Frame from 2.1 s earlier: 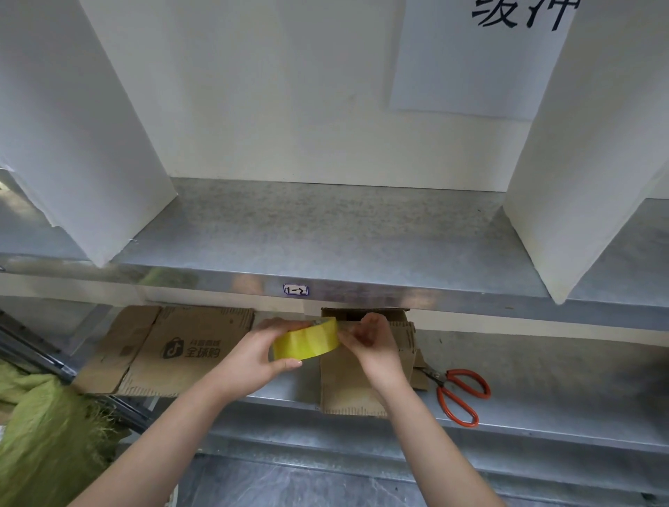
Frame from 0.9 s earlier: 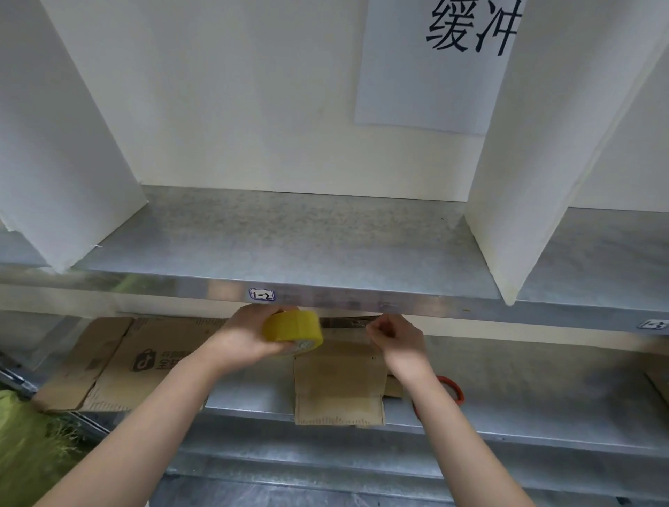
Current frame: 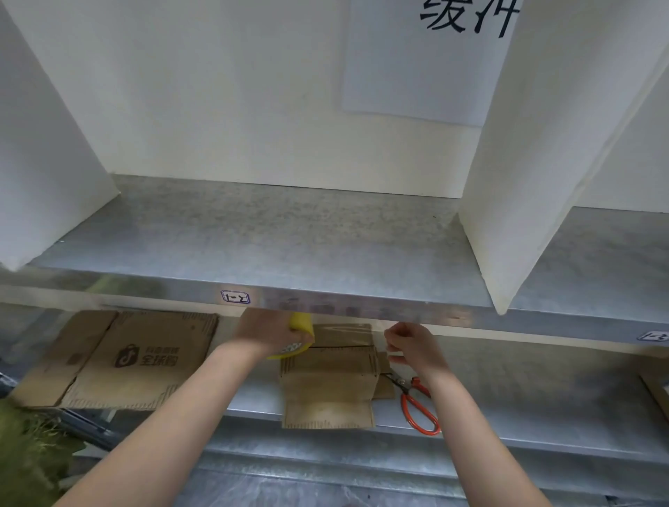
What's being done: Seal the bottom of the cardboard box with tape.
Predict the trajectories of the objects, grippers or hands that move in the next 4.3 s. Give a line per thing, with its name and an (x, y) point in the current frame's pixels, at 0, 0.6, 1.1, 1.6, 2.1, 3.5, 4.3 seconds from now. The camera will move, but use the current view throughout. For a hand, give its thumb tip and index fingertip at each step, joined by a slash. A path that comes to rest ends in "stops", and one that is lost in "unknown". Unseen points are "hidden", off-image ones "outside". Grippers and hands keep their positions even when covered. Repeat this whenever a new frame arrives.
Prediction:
yellow tape roll: (293, 336) (308, 336) (307, 337) (298, 335) (243, 354) (236, 372) (235, 387)
left hand: (314, 331)/(284, 334) (324, 337)/(300, 344) (323, 339)/(299, 343) (307, 333)/(295, 318) (260, 363)/(262, 329) (254, 374)/(256, 346) (257, 383)/(251, 361)
right hand: (388, 331)/(387, 340) (377, 349)/(374, 354) (373, 351)/(370, 340) (347, 366)/(364, 329) (343, 362)/(359, 329) (340, 361)/(355, 329) (355, 362)/(363, 334)

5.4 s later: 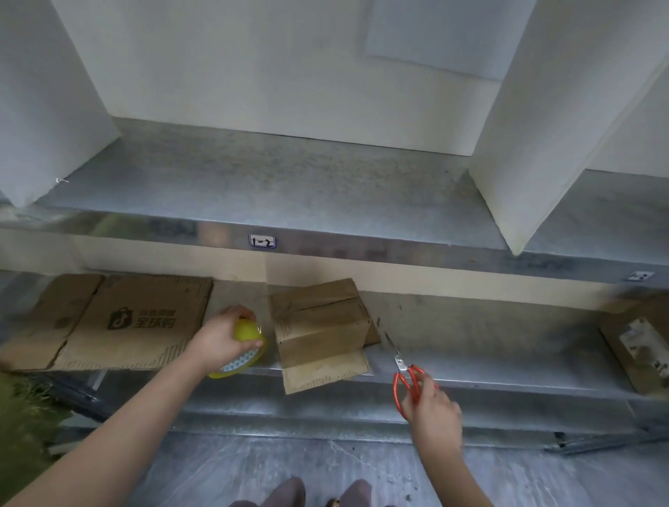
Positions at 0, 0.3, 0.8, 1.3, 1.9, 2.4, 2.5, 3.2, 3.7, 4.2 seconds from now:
yellow tape roll: (239, 348) (232, 353) (222, 342) (223, 337) (227, 335) (232, 335) (233, 336) (244, 348) (240, 352) (220, 343)
red-handled scissors: (403, 372) (333, 397) (267, 385) (271, 369) (274, 365) (299, 377) (313, 383) (390, 342) (408, 356) (408, 356)
left hand: (262, 341)/(252, 319) (261, 347)/(253, 321) (251, 342)/(247, 316) (251, 335)/(247, 312) (252, 334)/(247, 310) (257, 334)/(251, 311) (257, 335)/(250, 312) (263, 342)/(251, 320) (264, 347)/(252, 323) (245, 344)/(241, 319)
right hand: (401, 413)/(413, 387) (317, 425)/(338, 397) (243, 389)/(272, 388) (261, 361)/(274, 374) (266, 361)/(281, 365) (286, 388)/(312, 370) (307, 392)/(324, 370) (390, 348)/(402, 336) (332, 297)/(339, 275) (331, 323)/(340, 303)

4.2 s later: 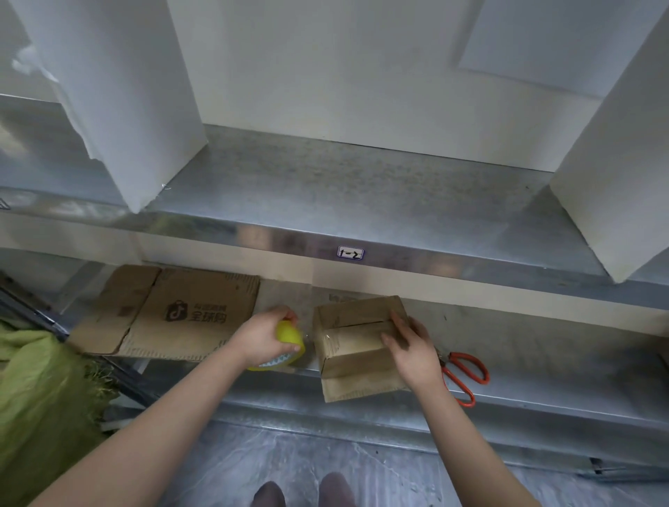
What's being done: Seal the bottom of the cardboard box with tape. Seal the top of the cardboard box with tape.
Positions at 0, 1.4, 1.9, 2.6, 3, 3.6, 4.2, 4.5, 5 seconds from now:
yellow tape roll: (280, 345) (262, 343) (226, 316) (233, 326) stops
left hand: (300, 347)/(295, 322) (268, 363)/(281, 318) (247, 348)/(250, 306) (247, 359)/(257, 325) (246, 356)/(258, 322) (332, 343)/(325, 311) (339, 348)/(331, 323) (332, 340)/(338, 314) (353, 373)/(352, 332)
right hand: (384, 332)/(391, 312) (285, 335)/(288, 343) (264, 353)/(269, 362) (272, 350)/(279, 354) (272, 348)/(283, 354) (366, 344)/(371, 326) (386, 333)/(402, 306) (380, 322)/(369, 299) (355, 377)/(372, 330)

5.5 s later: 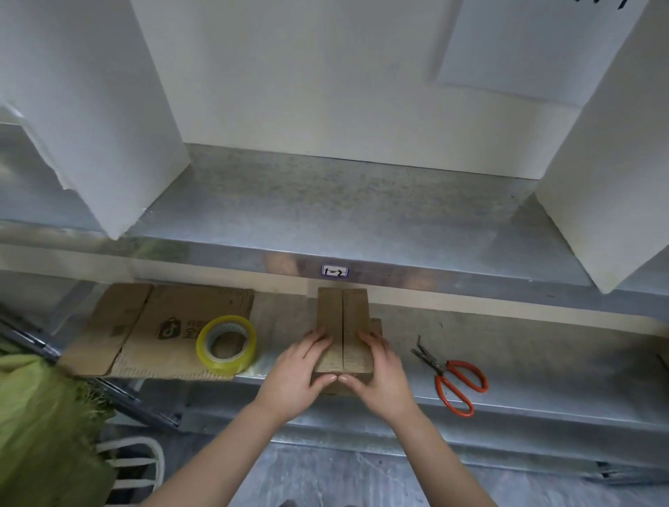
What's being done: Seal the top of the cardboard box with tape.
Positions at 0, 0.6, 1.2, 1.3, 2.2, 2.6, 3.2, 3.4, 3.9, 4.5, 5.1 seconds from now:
yellow tape roll: (227, 345) (227, 344) (233, 345) (234, 345) (222, 350) (258, 389) (271, 387) (276, 392) (283, 373) (278, 388) (287, 387)
left hand: (337, 373)/(331, 334) (227, 378)/(229, 347) (223, 384)/(231, 364) (222, 386)/(231, 367) (214, 365)/(234, 337) (265, 417)/(269, 373) (285, 415)/(285, 375) (285, 424)/(284, 387) (300, 396)/(290, 359) (306, 389)/(295, 357) (311, 382)/(325, 354)
right hand: (337, 373)/(358, 335) (250, 379)/(251, 351) (268, 368)/(265, 354) (268, 368)/(267, 359) (264, 371)/(268, 371) (317, 389)/(321, 382) (356, 381)/(364, 392) (362, 378)/(371, 389) (386, 367)/(390, 376) (378, 366)/(378, 370) (372, 382)/(373, 369)

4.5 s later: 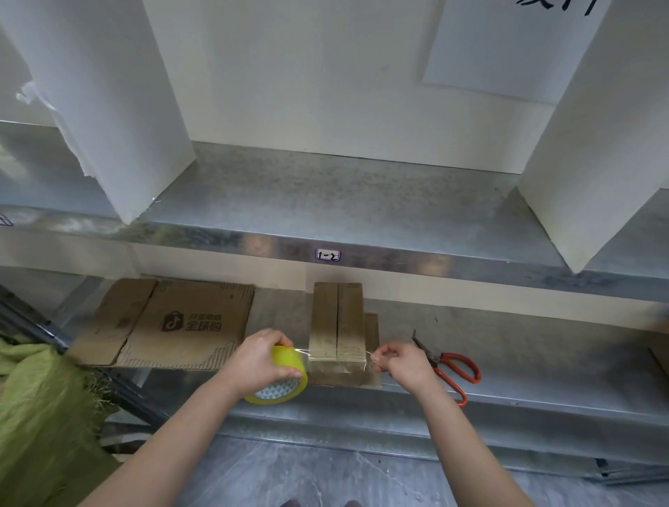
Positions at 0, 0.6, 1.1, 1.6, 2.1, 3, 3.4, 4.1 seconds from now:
yellow tape roll: (277, 375) (286, 374) (284, 370) (274, 370) (267, 367) (274, 374) (268, 372) (254, 376)
red-handled scissors: (448, 370) (448, 370) (448, 370) (448, 370) (448, 370) (437, 369) (438, 367) (302, 448)
left hand: (304, 374)/(293, 345) (308, 369)/(322, 342) (306, 374)/(308, 332) (289, 373)/(292, 333) (282, 378)/(279, 353) (288, 382)/(282, 358) (283, 381)/(279, 354) (275, 387)/(271, 355)
right hand: (373, 354)/(373, 358) (367, 370)/(369, 357) (345, 355)/(353, 326) (344, 355)/(352, 327) (345, 352)/(351, 326) (441, 376)/(450, 358) (440, 386)/(454, 382) (291, 446)/(302, 459)

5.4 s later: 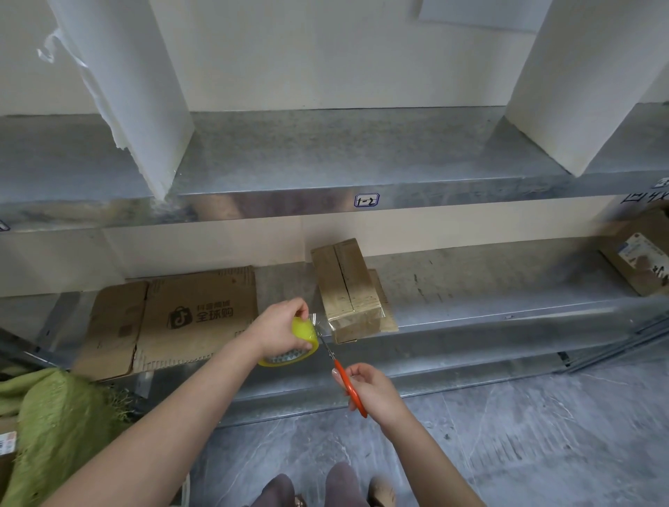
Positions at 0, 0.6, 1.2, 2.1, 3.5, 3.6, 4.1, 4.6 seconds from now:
yellow tape roll: (292, 341) (292, 337) (299, 338) (301, 342) (283, 321) (284, 322) (260, 341) (215, 311)
red-handled scissors: (343, 377) (346, 377) (452, 327) (431, 306) stops
left hand: (315, 346)/(304, 319) (312, 344)/(303, 316) (317, 342)/(305, 317) (320, 345)/(305, 321) (296, 337)/(289, 313) (296, 336)/(290, 315) (274, 358)/(270, 308) (243, 339)/(241, 298)
right hand: (334, 368)/(341, 379) (332, 376)/(355, 372) (448, 329)/(460, 320) (399, 322)/(390, 303) (324, 323)/(327, 307) (303, 326)/(306, 310) (281, 327)/(287, 331) (262, 333)/(269, 341)

